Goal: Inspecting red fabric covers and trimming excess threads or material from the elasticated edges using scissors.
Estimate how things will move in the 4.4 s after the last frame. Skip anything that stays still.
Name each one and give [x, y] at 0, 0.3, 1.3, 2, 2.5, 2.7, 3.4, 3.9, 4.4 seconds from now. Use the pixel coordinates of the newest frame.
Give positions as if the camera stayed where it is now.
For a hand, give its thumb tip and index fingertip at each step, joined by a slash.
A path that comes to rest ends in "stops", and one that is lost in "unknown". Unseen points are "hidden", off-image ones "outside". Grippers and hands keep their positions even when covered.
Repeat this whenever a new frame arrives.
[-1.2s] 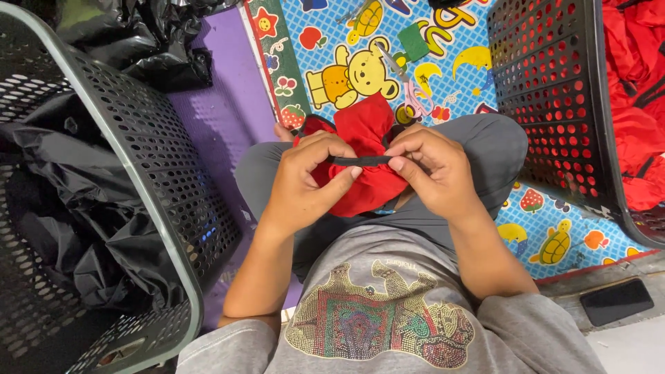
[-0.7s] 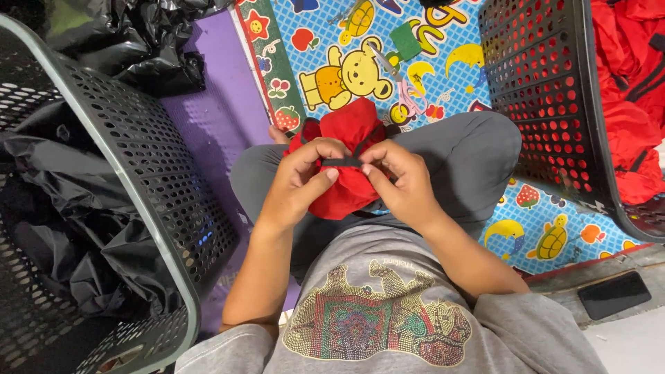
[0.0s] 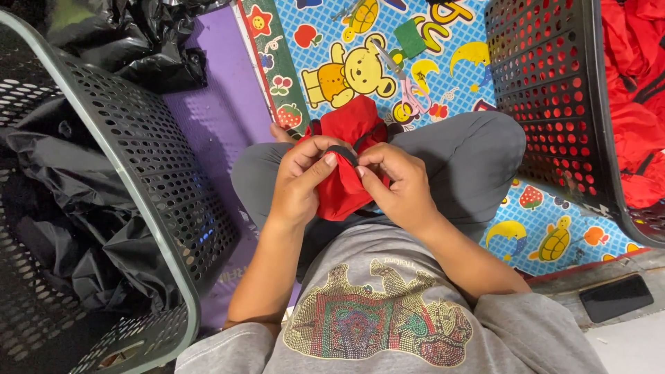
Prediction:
red fabric cover with black elastic: [345, 158] [346, 158] [344, 154] [344, 154] [343, 151] [350, 160] [334, 159] [320, 158] [309, 149]
left hand: [335, 157]/[344, 150] [343, 170]/[346, 151] [350, 164]/[352, 158] [347, 162]/[349, 156] [340, 161]/[342, 156] [317, 149]/[319, 143] [301, 145]/[314, 137] [294, 145]/[310, 139] [297, 141]/[297, 137]
right hand: [361, 168]/[360, 167] [362, 165]/[364, 164] [371, 153]/[368, 156] [376, 152]/[372, 155] [357, 157]/[358, 155] [414, 98]/[407, 113] [403, 104]/[415, 92] [402, 110]/[411, 102] [407, 109]/[413, 94]

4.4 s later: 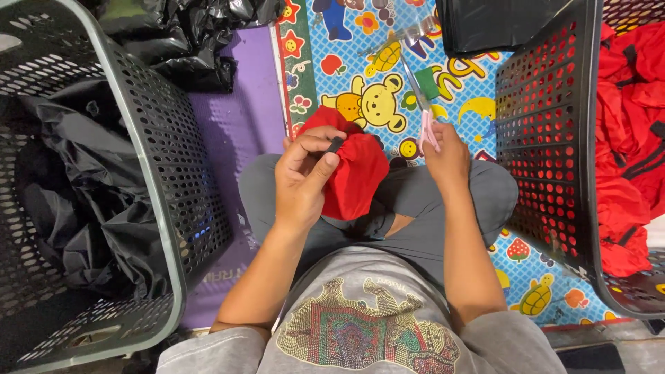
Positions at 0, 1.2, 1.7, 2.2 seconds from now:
red fabric cover with black elastic: [346, 163] [329, 155] stops
pink-handled scissors: [425, 107] [411, 188] [415, 188] [426, 188]
left hand: [337, 154]/[336, 150] [347, 158]/[347, 157] stops
right hand: [426, 143]/[434, 130] [428, 226]/[435, 198] [437, 223]/[439, 204] [445, 222]/[450, 200]

